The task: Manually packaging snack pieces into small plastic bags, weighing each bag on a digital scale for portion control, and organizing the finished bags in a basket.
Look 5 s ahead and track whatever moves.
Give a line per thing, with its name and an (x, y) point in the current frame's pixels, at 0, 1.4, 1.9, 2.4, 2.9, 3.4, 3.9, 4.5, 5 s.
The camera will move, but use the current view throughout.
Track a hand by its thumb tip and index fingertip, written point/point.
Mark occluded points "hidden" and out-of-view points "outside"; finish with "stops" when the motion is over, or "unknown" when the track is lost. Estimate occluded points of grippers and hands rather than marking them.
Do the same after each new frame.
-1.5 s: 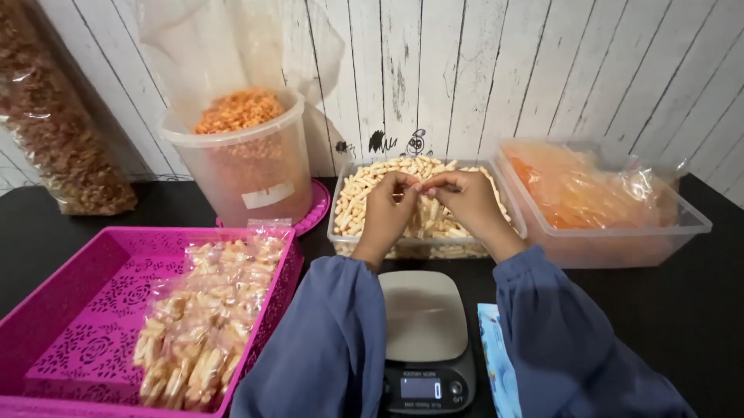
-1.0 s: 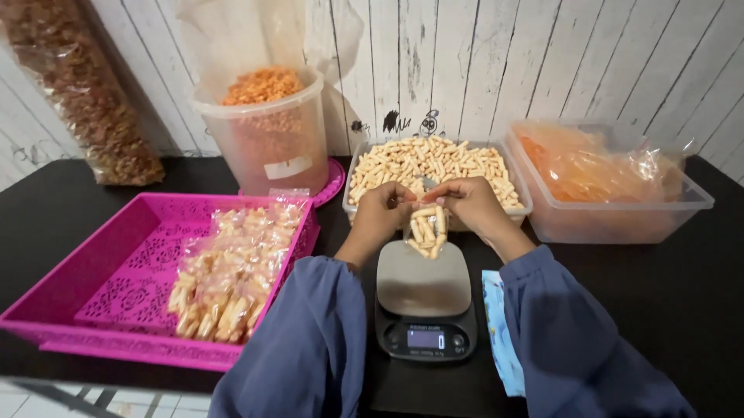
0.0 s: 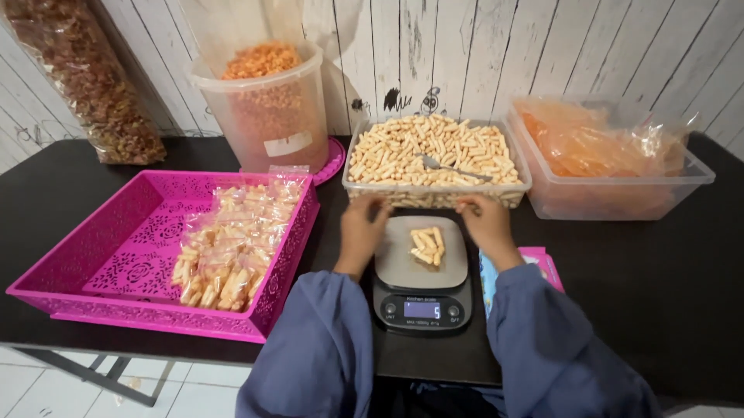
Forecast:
small clear zip bag of snack sticks: (427, 244) (435, 244) (442, 211) (424, 182) (311, 176) (182, 204) (156, 256) (177, 265) (181, 253)
left hand: (390, 207)/(385, 197) (424, 220)/(423, 207) (449, 190)/(446, 185) (416, 160)/(410, 151) (297, 155)/(292, 146) (165, 188)/(163, 179) (148, 232)/(151, 222) (178, 270)/(172, 268) (180, 264)/(174, 236)
right hand: (460, 206)/(456, 200) (455, 213)/(459, 208) (453, 188)/(454, 184) (445, 163)/(446, 162) (332, 154)/(332, 152) (206, 184)/(205, 181) (176, 237)/(177, 239) (197, 250)/(206, 252) (200, 232)/(207, 226)

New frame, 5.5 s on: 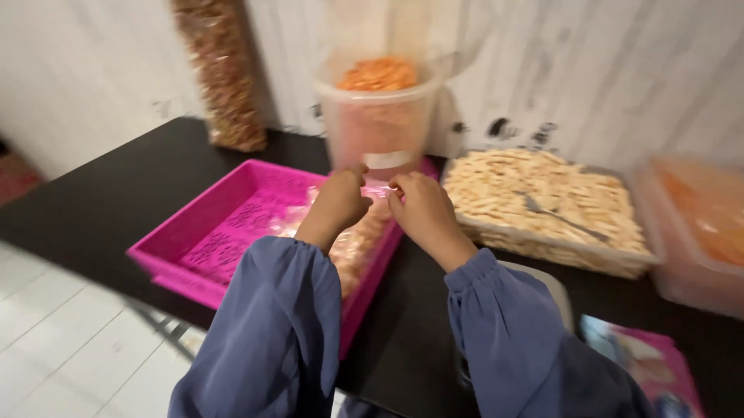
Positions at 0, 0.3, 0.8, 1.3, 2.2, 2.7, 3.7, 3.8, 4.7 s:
small clear zip bag: hidden hidden hidden hidden outside outside (641, 197) (614, 191) (542, 174)
left hand: (367, 201)/(366, 173) (475, 194)/(479, 167) (683, 227)/(695, 200) outside outside outside (611, 184)/(614, 179) (581, 184)/(584, 177) (529, 189)/(533, 180)
right hand: (392, 193)/(393, 189) (514, 189)/(511, 184) (730, 225)/(725, 220) outside outside outside (677, 202)/(674, 201) (644, 199)/(643, 198) (556, 188)/(555, 188)

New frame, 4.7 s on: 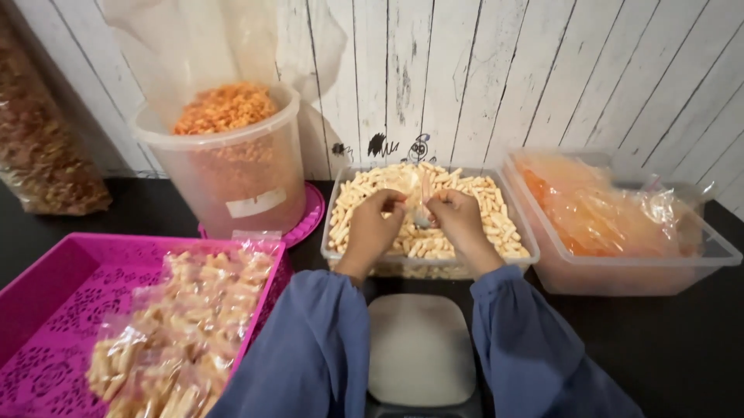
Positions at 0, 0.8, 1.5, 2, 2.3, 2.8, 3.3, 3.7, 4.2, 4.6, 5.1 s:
small clear zip bag: (414, 192) (424, 190) (427, 198) (425, 207) (423, 203) (426, 208) (394, 192) (392, 192) (386, 197) (390, 194) (399, 205)
metal spoon: (428, 221) (428, 221) (428, 221) (428, 221) (428, 221) (436, 225) (443, 230) (455, 208) (455, 213) (452, 207) (459, 187)
left hand: (403, 210)/(406, 199) (421, 209)/(416, 193) (425, 205)/(428, 204) (423, 204)/(425, 202) (414, 204)/(413, 207) (436, 230)/(427, 170) (411, 205)/(384, 167) (410, 200)/(384, 172) (402, 203)/(379, 175) (411, 205)/(385, 177) (418, 218)/(398, 184)
right hand: (430, 203)/(429, 203) (430, 200)/(435, 202) (420, 197)/(424, 202) (422, 193)/(421, 201) (426, 202)/(428, 204) (435, 205)/(423, 195) (456, 239)/(464, 236) (479, 202)/(476, 201) (474, 196)/(470, 203) (484, 193)/(478, 197) (484, 171)/(476, 176)

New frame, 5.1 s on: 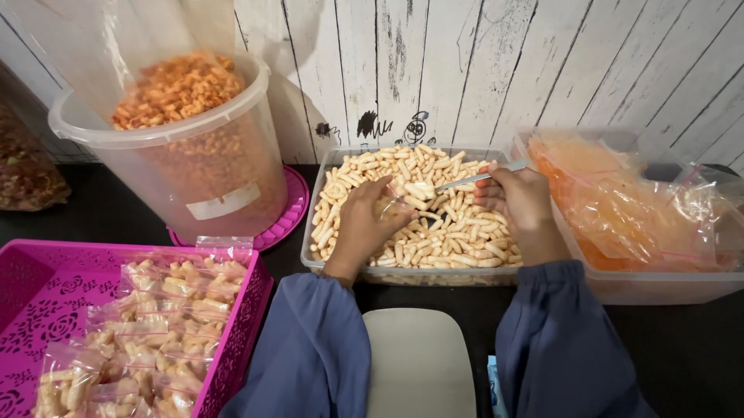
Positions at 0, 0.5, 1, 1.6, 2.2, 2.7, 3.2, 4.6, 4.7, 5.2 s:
small clear zip bag: (392, 207) (396, 202) (379, 187) (379, 191) (379, 195) (380, 196) (379, 194) (398, 202) (406, 202) (409, 231)
metal spoon: (462, 181) (431, 180) (459, 155) (458, 173) (461, 208) (466, 170) (450, 159) (463, 239) stops
left hand: (414, 223)/(392, 181) (413, 220)/(387, 178) (408, 198)/(378, 176) (406, 199)/(379, 179) (399, 200)/(371, 179) (405, 206)/(377, 182) (408, 205)/(373, 179) (380, 166)/(380, 158) (391, 163)/(396, 156) (406, 211)/(401, 189)
right hand: (492, 166)/(482, 171) (450, 168)/(446, 166) (505, 148)/(495, 147) (496, 162)/(489, 160) (484, 193)/(477, 198) (503, 159)/(492, 160) (493, 145)/(485, 147) (407, 198)/(420, 170) (402, 189)/(407, 171) (410, 203)/(408, 187)

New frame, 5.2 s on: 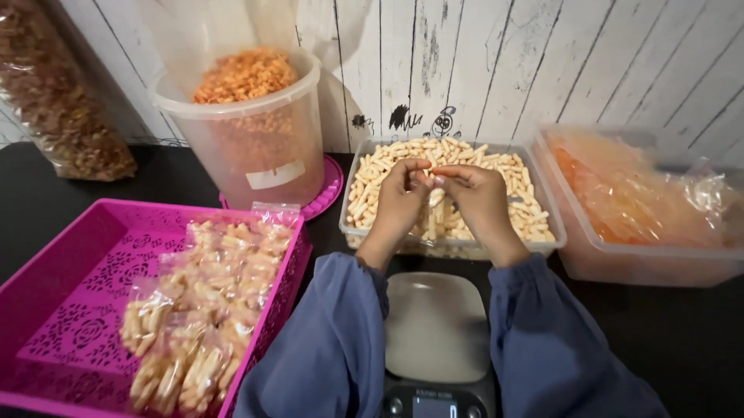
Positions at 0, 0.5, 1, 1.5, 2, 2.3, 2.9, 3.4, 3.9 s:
small clear zip bag: (434, 207) (435, 246) (435, 282) (436, 288) (436, 288) (436, 288) (434, 294) (389, 279) (268, 267)
left hand: (433, 185)/(430, 166) (431, 219)/(422, 203) (414, 261)/(400, 242) (377, 262)/(370, 250) (361, 257)/(361, 251) (360, 257)/(362, 251) (377, 256)/(377, 246) (389, 252)/(386, 243) (243, 246)/(234, 227)
right hand: (437, 179)/(435, 165) (452, 214)/(452, 209) (454, 257)/(450, 256) (483, 256)/(476, 249) (492, 259)/(484, 254) (484, 262)/(481, 256) (454, 263)/(454, 257) (404, 256)/(405, 251) (279, 240)/(287, 233)

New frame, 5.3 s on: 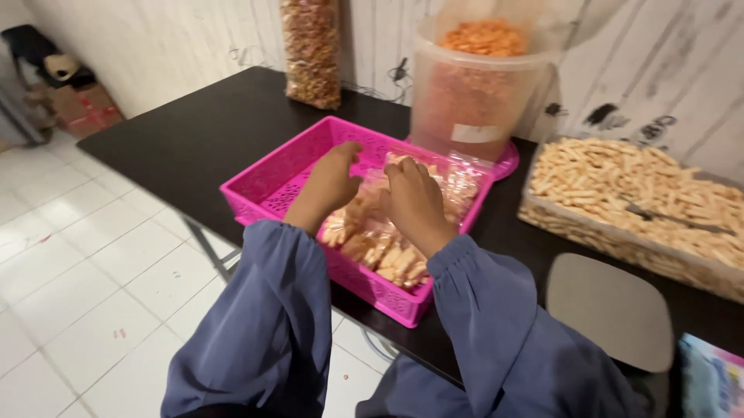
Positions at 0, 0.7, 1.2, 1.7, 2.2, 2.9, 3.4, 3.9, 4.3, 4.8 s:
left hand: (357, 179)/(361, 150) (606, 172)/(620, 149) outside outside outside outside outside outside outside outside/(740, 165)
right hand: (386, 195)/(389, 176) (676, 179)/(697, 158) outside outside outside outside outside outside outside outside

